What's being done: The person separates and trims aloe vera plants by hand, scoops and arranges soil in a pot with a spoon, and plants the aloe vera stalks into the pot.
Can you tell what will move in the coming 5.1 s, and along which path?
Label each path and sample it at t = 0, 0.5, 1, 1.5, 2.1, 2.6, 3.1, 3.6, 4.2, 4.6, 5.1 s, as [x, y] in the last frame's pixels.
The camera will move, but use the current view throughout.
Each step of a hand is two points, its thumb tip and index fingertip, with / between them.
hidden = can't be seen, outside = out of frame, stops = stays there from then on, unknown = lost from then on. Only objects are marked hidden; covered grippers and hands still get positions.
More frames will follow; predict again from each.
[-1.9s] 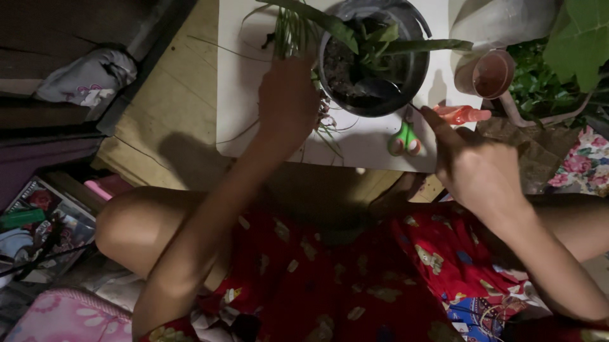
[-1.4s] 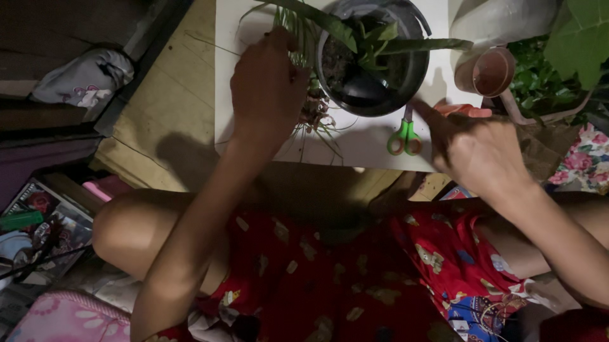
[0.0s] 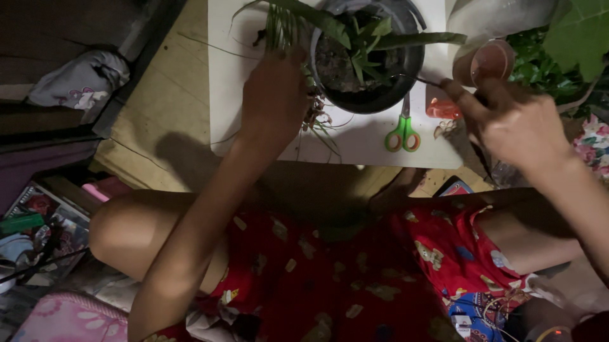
metal spoon: [421, 80] [415, 90] [411, 86] [416, 83] [420, 78] [421, 80] [416, 85] [420, 76] [444, 76] [454, 77] [456, 79]
left hand: [297, 77]/[301, 60] [312, 87]/[306, 63] [327, 92]/[303, 66] [328, 91]/[306, 66] [327, 92]/[305, 68] [327, 92]/[307, 65] [329, 92]/[308, 64] [329, 93]/[309, 73] [352, 85]/[378, 80] [366, 56]/[413, 45] [377, 62]/[422, 57]
right hand: [472, 111]/[449, 83] [465, 126]/[446, 95] [463, 116]/[439, 92] [473, 106]/[446, 85] [478, 98]/[463, 85] [486, 101]/[478, 88] [477, 108]/[472, 90] [471, 95]/[476, 86] [490, 108]/[490, 93] [494, 105]/[492, 90] [489, 105]/[490, 89]

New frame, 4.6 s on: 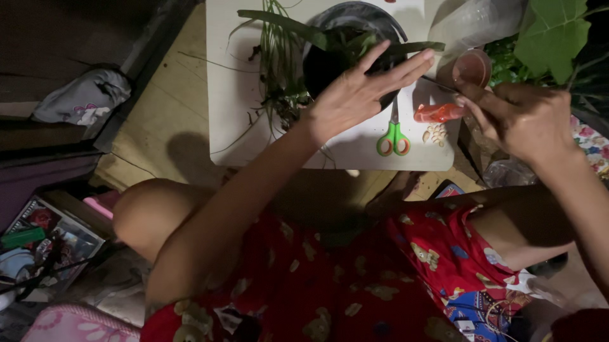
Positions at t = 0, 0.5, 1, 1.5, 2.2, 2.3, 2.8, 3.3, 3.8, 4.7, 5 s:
metal spoon: [434, 82] [436, 84] [430, 83] [431, 83] [431, 86] [434, 88] [424, 82] [412, 88] stops
left hand: [352, 66]/[394, 55] [363, 72]/[404, 65] [354, 77]/[350, 91] [356, 85]/[352, 98] [368, 80]/[364, 99] [385, 85]/[375, 108] [275, 85]/[271, 89] [284, 95]/[278, 93] [309, 108]/[304, 114] [350, 124]/[292, 58] [352, 122]/[295, 57]
right hand: [471, 104]/[468, 91] [467, 105]/[466, 90] [467, 110]/[464, 92] [466, 112]/[466, 94] [472, 112]/[470, 98] [474, 114]/[471, 98] [469, 114]/[466, 91] [464, 118]/[486, 116] [467, 114]/[472, 106] [476, 122]/[454, 94] [472, 130]/[456, 98]

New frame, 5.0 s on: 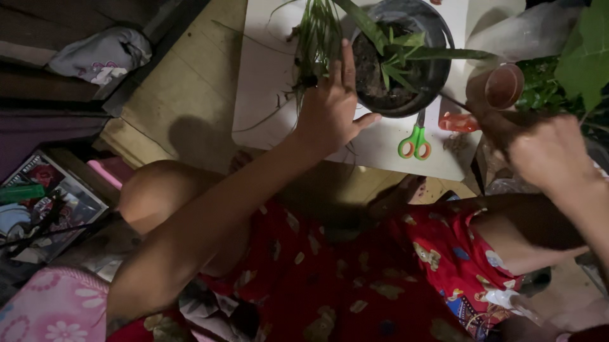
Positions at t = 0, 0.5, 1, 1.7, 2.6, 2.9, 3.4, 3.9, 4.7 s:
metal spoon: [445, 96] [435, 100] [446, 97] [428, 103] [395, 120] [345, 126] [345, 129] [410, 114] [382, 110]
left hand: [382, 120]/[338, 42] [381, 120]/[340, 43] [381, 119]/[339, 41] [382, 123]/[344, 44] [298, 73]/[296, 46] [291, 62]/[286, 43] [290, 73]/[290, 54] [332, 89]/[348, 51] [335, 96]/[345, 49]
right hand: [496, 146]/[487, 111] [498, 151]/[492, 122] [492, 122]/[483, 110] [466, 112]/[453, 109] [448, 143]/[428, 152] [377, 151]/[358, 152] [360, 159]/[362, 144] [432, 153]/[434, 131] [398, 139]/[392, 114]

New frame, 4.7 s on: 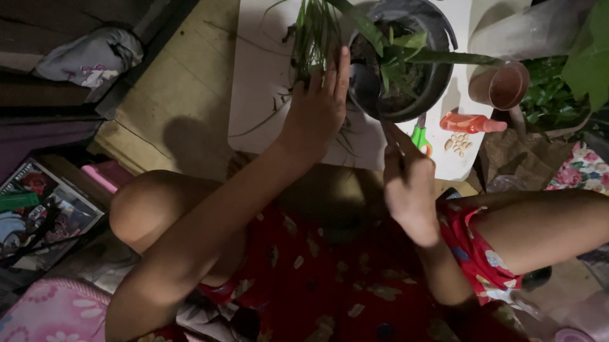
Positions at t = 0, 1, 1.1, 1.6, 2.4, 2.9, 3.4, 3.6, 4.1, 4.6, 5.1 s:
metal spoon: [379, 114] [389, 133] [398, 133] [464, 96] [460, 100] [404, 115] [385, 113] [395, 123] [437, 106] [432, 100] [427, 115]
left hand: [332, 98]/[341, 50] [294, 82]/[302, 67] [292, 90]/[301, 79] [323, 82]/[329, 64] [363, 117]/[365, 113] [335, 73]/[343, 60] [323, 85]/[332, 78] [340, 97]/[329, 86] [330, 79]/[331, 76] [332, 83]/[336, 73] [370, 86]/[357, 73]
right hand: [396, 144]/[390, 117] [398, 182]/[400, 172] [414, 179]/[414, 171] [507, 155]/[493, 129] [508, 142]/[484, 123] [433, 177]/[431, 150] [405, 162]/[393, 127] [432, 180]/[416, 143] [514, 149]/[528, 150] [483, 98]/[473, 96] [471, 121]/[462, 124]

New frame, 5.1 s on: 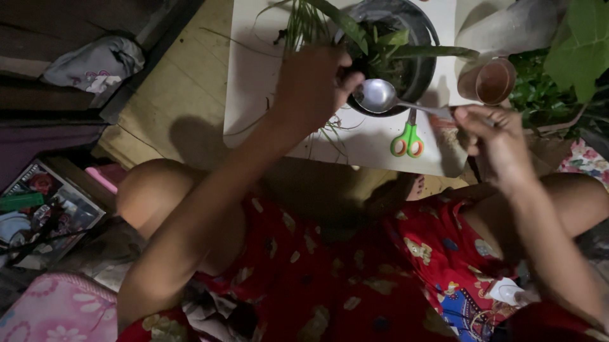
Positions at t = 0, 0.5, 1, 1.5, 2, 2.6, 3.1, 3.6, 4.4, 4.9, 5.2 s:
metal spoon: [411, 105] [408, 123] [442, 103] [440, 107] [439, 111] [427, 131] [384, 131] [380, 135] stops
left hand: [359, 82]/[345, 70] [365, 86]/[362, 78] [364, 75]/[370, 69] [362, 79]/[366, 75] [348, 74]/[352, 70] [295, 95]/[297, 100] [281, 71]/[280, 73] [312, 83]/[321, 60] [346, 60]/[348, 50] [350, 71]/[351, 51] [347, 69]/[345, 46]
right hand: [459, 112]/[451, 116] [451, 145]/[442, 149] [460, 143]/[457, 134] [454, 147]/[453, 131] [455, 154]/[451, 140] [431, 170]/[426, 179] [377, 172]/[383, 158] [450, 133]/[476, 124] [450, 126]/[480, 118] [445, 127]/[472, 118] [441, 128]/[469, 118]

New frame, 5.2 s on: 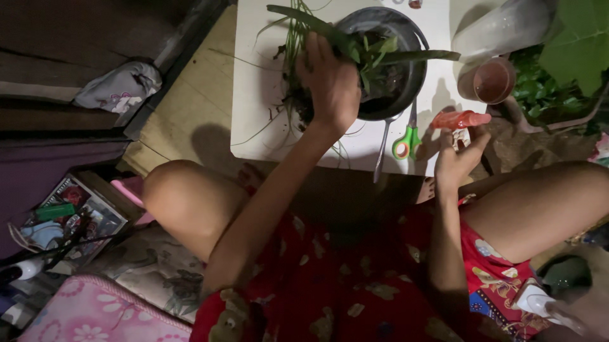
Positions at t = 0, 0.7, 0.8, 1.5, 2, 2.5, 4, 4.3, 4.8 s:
left hand: [346, 78]/[342, 57] [343, 60]/[341, 46] [343, 66]/[339, 45] [354, 71]/[354, 67] [356, 59]/[352, 59] [364, 44]/[359, 42] [342, 49]/[338, 50] [363, 64]/[361, 68] [348, 60]/[351, 65]
right hand: [446, 130]/[474, 119] [450, 134]/[477, 125] [448, 133]/[475, 126] [432, 121]/[437, 107] [370, 71]/[375, 57] [389, 70]/[386, 56] [387, 79]/[384, 63] [391, 86]/[385, 60] [376, 80]/[377, 77]

